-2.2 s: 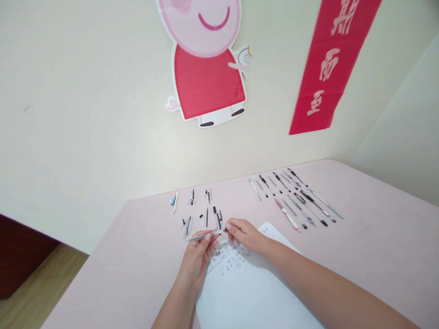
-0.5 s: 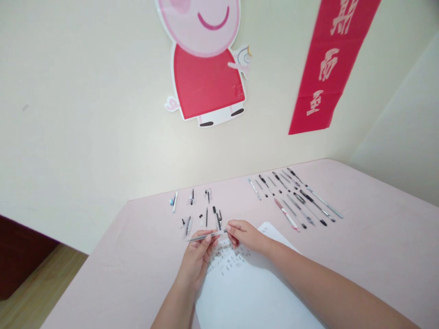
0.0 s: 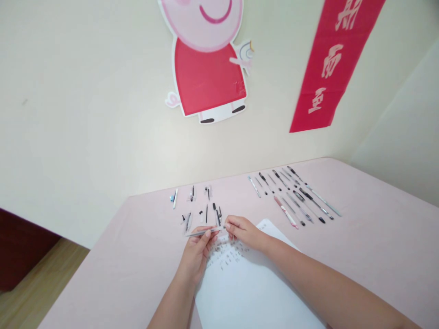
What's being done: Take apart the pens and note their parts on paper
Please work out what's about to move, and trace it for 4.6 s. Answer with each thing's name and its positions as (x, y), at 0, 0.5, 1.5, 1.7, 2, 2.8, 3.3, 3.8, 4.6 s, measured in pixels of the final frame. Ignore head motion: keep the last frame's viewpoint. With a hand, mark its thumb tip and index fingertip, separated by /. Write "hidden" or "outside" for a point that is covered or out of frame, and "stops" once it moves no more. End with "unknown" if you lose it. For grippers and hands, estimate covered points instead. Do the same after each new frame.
clear pen barrel with black end: (205, 232) (205, 231) (237, 223) (249, 224) (255, 232) (261, 240) stops
left hand: (211, 230)/(210, 228) (211, 231)/(209, 228) (224, 241)/(227, 243) (224, 248)/(232, 246) (221, 254)/(235, 252) (223, 254)/(237, 253) (223, 254)/(237, 254) (223, 257)/(241, 255) (223, 256)/(240, 256)
right hand: (224, 225)/(230, 233) (224, 223)/(231, 232) (226, 225)/(227, 225) (238, 221)/(238, 227) (239, 239)/(244, 241) (250, 251)/(247, 253) stops

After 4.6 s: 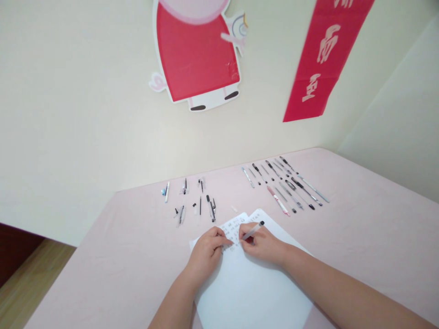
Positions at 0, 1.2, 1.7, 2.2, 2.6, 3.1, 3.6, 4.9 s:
clear pen barrel with black end: (252, 230) (252, 231) (257, 223) (256, 224) (257, 227) (242, 211) (241, 211) (230, 229)
small clear pen cap: (234, 208) (234, 208) (234, 208) (234, 208) (234, 208) (235, 202) (236, 200) (214, 224)
left hand: (217, 248)/(235, 246) (217, 248)/(235, 246) (217, 247)/(234, 245) (217, 245)/(233, 240) (217, 244)/(232, 242) (217, 243)/(231, 241) (218, 239)/(229, 237) (215, 229)/(218, 225)
right hand: (247, 242)/(242, 244) (247, 244)/(243, 245) (246, 234)/(243, 234) (243, 229)/(238, 229) (244, 221)/(240, 219) (242, 213)/(233, 204) (237, 211)/(235, 201) (215, 228)/(215, 216)

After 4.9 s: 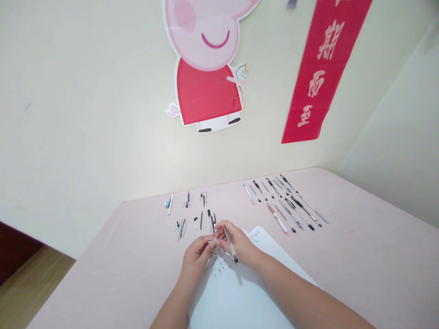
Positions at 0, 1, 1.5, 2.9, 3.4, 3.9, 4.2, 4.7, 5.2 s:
clear pen barrel with black end: (230, 244) (236, 230) (229, 230) (229, 230) (231, 228) (243, 219) (241, 230) (239, 234) (270, 224)
thin black ink refill: hidden hidden hidden hidden hidden (222, 233) (222, 236) (228, 234) (263, 215)
left hand: (215, 243)/(218, 240) (213, 245)/(216, 240) (215, 246)/(218, 242) (214, 246)/(217, 243) (214, 246)/(218, 243) (210, 243)/(213, 239) (210, 242)/(212, 237) (210, 242)/(209, 231) (212, 243)/(211, 235)
right hand: (215, 243)/(216, 230) (222, 232)/(224, 236) (217, 236)/(221, 237) (219, 231)/(220, 238) (221, 228)/(221, 234) (233, 222)/(234, 225) (233, 234)/(231, 234) (239, 235)/(237, 237) (271, 219)/(267, 217)

